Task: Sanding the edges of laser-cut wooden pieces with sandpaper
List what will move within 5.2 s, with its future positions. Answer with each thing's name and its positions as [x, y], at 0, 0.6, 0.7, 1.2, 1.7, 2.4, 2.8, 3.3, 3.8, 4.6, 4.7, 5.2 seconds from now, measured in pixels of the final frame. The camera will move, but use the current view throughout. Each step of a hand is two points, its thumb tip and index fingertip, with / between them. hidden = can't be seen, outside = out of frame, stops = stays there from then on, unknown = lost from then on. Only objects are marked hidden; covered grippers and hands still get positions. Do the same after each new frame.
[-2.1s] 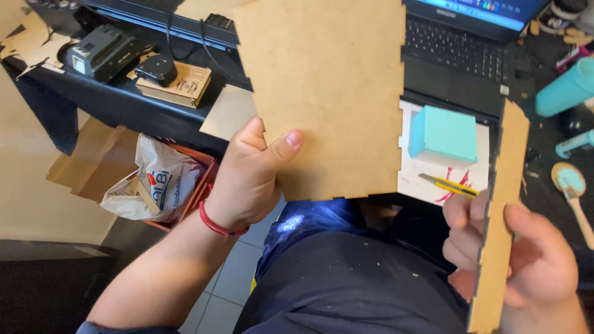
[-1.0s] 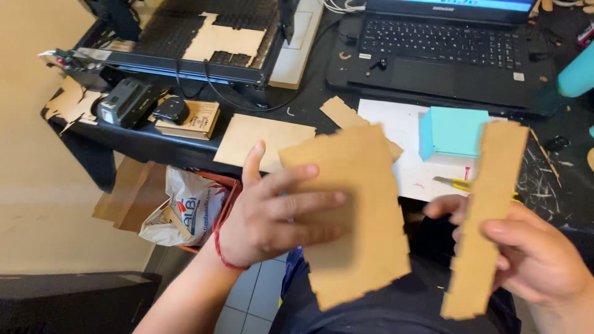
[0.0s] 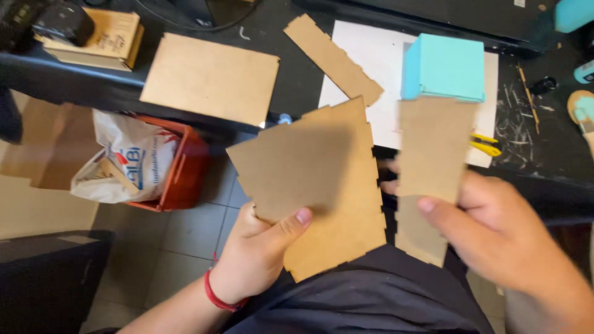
large notched wooden panel: [314, 186] [323, 176] [325, 176] [333, 178] [342, 174] [329, 154] [334, 165] [335, 176] [333, 176] [316, 168] [315, 168] [286, 164]
narrow notched wooden strip: [430, 181] [424, 165] [425, 164] [429, 171] [432, 160] [438, 141] [421, 153] [427, 166] [419, 164] [391, 157] [389, 161] [361, 137]
left hand: [306, 214]/[316, 188] [319, 210]/[337, 203] [319, 210]/[338, 206] [328, 216]/[340, 217] [336, 220]/[345, 212] [337, 204]/[347, 212] [335, 208]/[331, 229] [340, 221]/[355, 202] [338, 217]/[346, 216] [319, 194]/[330, 173] [318, 195]/[329, 176] [278, 177]/[283, 161]
right hand: [426, 199]/[404, 182] [416, 188]/[405, 195] [416, 187]/[411, 199] [415, 200]/[399, 194] [410, 189]/[406, 199] [414, 172]/[425, 196] [406, 179]/[384, 176] [416, 190]/[396, 189] [415, 189]/[396, 185] [401, 185]/[429, 206] [399, 188]/[432, 208] [372, 151]/[387, 173]

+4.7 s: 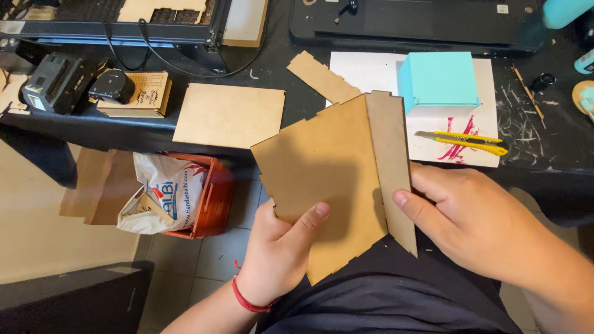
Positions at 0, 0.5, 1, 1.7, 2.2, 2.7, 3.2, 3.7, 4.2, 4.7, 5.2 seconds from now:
large notched wooden panel: [321, 184] [298, 184] [224, 186] [223, 164] [256, 117] stops
narrow notched wooden strip: [392, 172] [365, 153] [262, 113] [296, 90] stops
narrow notched wooden strip: [326, 81] [326, 81] [326, 81] [318, 89] [314, 123] [176, 218] [125, 233] [105, 236] [124, 217] [108, 212] [109, 212]
small reddish-brown sandpaper: hidden hidden hidden hidden [384, 163] [280, 177] [196, 189] [179, 197] [161, 179] stops
left hand: [322, 207]/[332, 189] [291, 195]/[295, 181] [210, 192]/[205, 189] [220, 184]/[214, 180] [247, 148]/[247, 170] [200, 192]/[200, 188] [166, 211]/[173, 223] [143, 219]/[160, 219] [167, 210]/[178, 208] [166, 207]/[163, 193] [164, 207]/[165, 206]
right hand: [399, 195]/[434, 210] [373, 164]/[390, 182] [251, 101]/[252, 100] [325, 107]/[349, 87] [336, 135]/[317, 147] [264, 161]/[262, 174] [198, 203]/[176, 185] [172, 178]/[160, 174] [159, 183]/[150, 168] [176, 193]/[171, 171] [160, 180]/[150, 168]

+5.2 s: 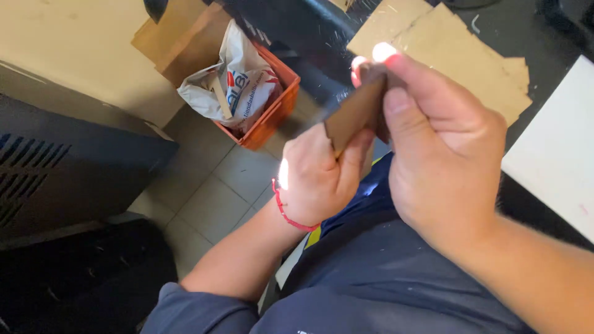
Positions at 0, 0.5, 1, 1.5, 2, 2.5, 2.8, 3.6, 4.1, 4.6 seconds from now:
narrow notched wooden strip: [355, 113] [188, 109] [254, 131] [212, 103] [297, 136] [367, 150] [376, 204] [396, 215] [408, 230] [383, 201]
small reddish-brown sandpaper: [386, 93] [336, 153] [344, 164] [353, 176] [363, 190] [541, 130] [462, 161] [483, 190] [519, 172] [496, 225]
left hand: [360, 132]/[351, 128] [175, 102]/[177, 143] [282, 135]/[280, 129] [206, 103]/[199, 77] [297, 136]/[307, 128] [362, 168]/[334, 170] [378, 212]/[350, 210] [396, 225]/[357, 216] [414, 237]/[373, 224] [327, 207]/[376, 171]
right hand: [389, 98]/[379, 73] [345, 166]/[333, 148] [285, 109]/[259, 45] [385, 163]/[366, 150] [356, 170]/[342, 169] [566, 125]/[500, 29] [494, 144]/[448, 157] [514, 174]/[482, 182] [537, 177]/[518, 147] [503, 191]/[500, 177]

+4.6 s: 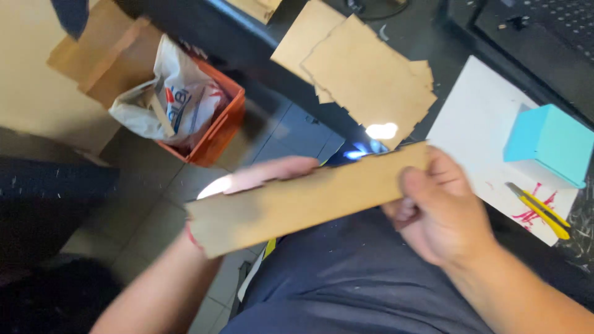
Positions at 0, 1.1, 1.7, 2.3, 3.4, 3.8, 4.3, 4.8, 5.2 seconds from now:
narrow notched wooden strip: [311, 201] [294, 253] [301, 268] [301, 266] [316, 263] [316, 248] [319, 242] [319, 245] [308, 255]
small reddish-brown sandpaper: [407, 208] [378, 257] [405, 262] [396, 262] [413, 269] [412, 265] [415, 281] [423, 261] [406, 266]
left hand: [258, 214]/[304, 174] [349, 265]/[355, 286] [358, 278]/[369, 270] [367, 276]/[371, 278] [366, 283]/[374, 278] [371, 274]/[361, 290] [371, 273]/[366, 291] [368, 273]/[358, 292] [371, 274]/[360, 290]
right hand: [406, 178]/[405, 166] [387, 278]/[388, 264] [422, 285]/[409, 273] [393, 285]/[395, 270] [417, 293]/[416, 278] [420, 280]/[411, 280] [415, 276]/[407, 280] [425, 247]/[414, 250] [408, 287]/[407, 270]

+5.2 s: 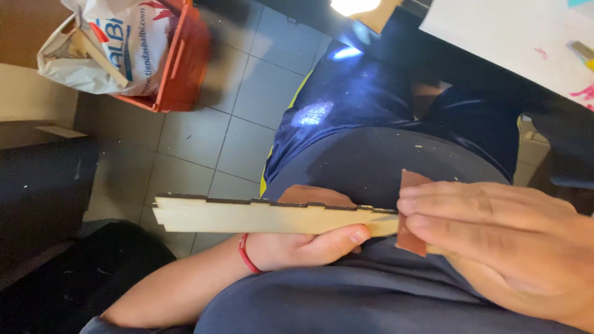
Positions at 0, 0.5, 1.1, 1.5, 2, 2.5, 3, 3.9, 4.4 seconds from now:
narrow notched wooden strip: [278, 218] [293, 203] [297, 195] [295, 189] [298, 190] [297, 195] [301, 238] [319, 176] [335, 166]
small reddish-brown sandpaper: [413, 212] [398, 201] [372, 190] [427, 154] [379, 190] [377, 197] [412, 192] [409, 208] [403, 186]
left hand: [362, 232]/[355, 246] [369, 234]/[373, 235] [379, 227]/[393, 223] [368, 217]/[368, 229] [373, 226]/[362, 235] [375, 229]/[387, 221] [373, 238]/[378, 222] [384, 230]/[387, 237] [396, 236]/[407, 232]
right hand: [418, 239]/[415, 220] [426, 199]/[401, 186] [402, 212]/[381, 189] [452, 145]/[445, 109] [404, 199]/[386, 185] [404, 218]/[383, 202] [456, 199]/[433, 189] [439, 214]/[420, 214] [439, 224]/[423, 236]

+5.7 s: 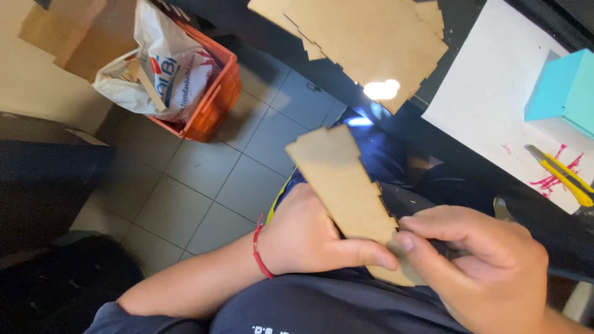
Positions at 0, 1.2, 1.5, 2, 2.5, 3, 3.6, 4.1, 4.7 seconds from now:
narrow notched wooden strip: [355, 204] [370, 214] [369, 212] [375, 214] [385, 220] [385, 222] [388, 223] [405, 224] [410, 222]
small reddish-brown sandpaper: [404, 227] [390, 193] [396, 206] [407, 206] [413, 233] [421, 251] [427, 249] [456, 247] [437, 230]
left hand: [386, 257]/[376, 226] [369, 173]/[348, 207] [360, 167]/[351, 200] [354, 167]/[355, 188] [368, 171]/[355, 193] [368, 179]/[357, 199] [380, 191]/[355, 203] [419, 200]/[372, 215] [419, 192]/[379, 216]
right hand: [403, 236]/[410, 226] [400, 223]/[413, 206] [408, 233]/[414, 219] [430, 225]/[429, 224] [412, 233]/[428, 234] [425, 246]/[437, 250] [443, 243]/[445, 246] [487, 302]/[479, 276] [439, 207]/[436, 183]

